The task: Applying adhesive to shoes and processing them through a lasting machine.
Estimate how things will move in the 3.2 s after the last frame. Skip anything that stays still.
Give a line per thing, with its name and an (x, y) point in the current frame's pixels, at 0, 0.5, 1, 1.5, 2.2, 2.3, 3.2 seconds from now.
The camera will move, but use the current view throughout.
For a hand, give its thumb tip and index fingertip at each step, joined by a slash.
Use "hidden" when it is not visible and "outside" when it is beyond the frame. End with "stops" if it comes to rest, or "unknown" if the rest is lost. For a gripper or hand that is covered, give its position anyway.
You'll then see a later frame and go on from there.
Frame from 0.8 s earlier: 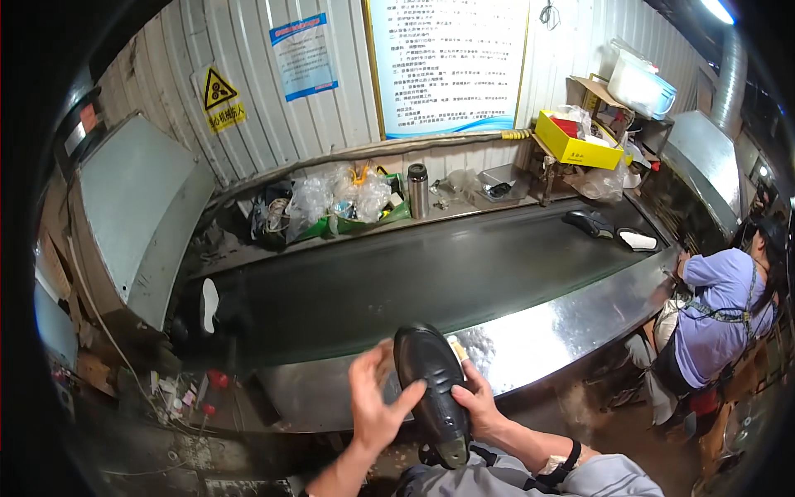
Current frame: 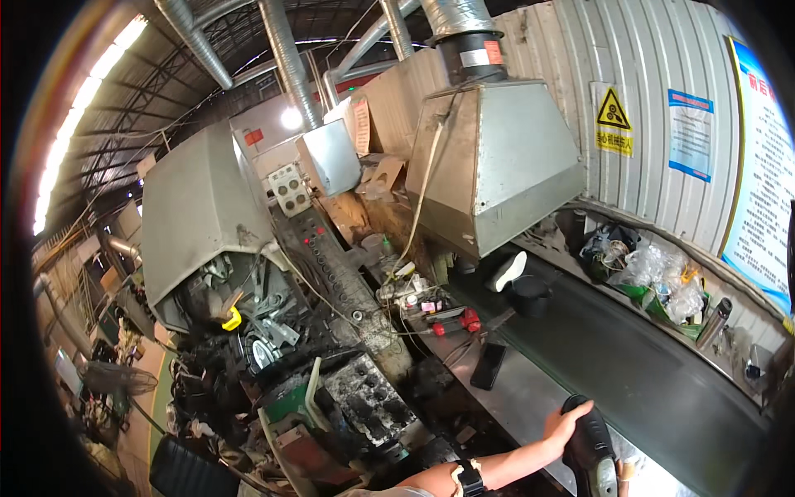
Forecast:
black leather shoe: (589, 450) (643, 469) hidden hidden hidden hidden hidden
left hand: (589, 404)/(583, 409) (575, 431)/(576, 429) (591, 425)/(589, 413) (584, 406)/(578, 398) (587, 408)/(583, 399) stops
right hand: outside/(623, 468) (626, 479)/(629, 474) unknown

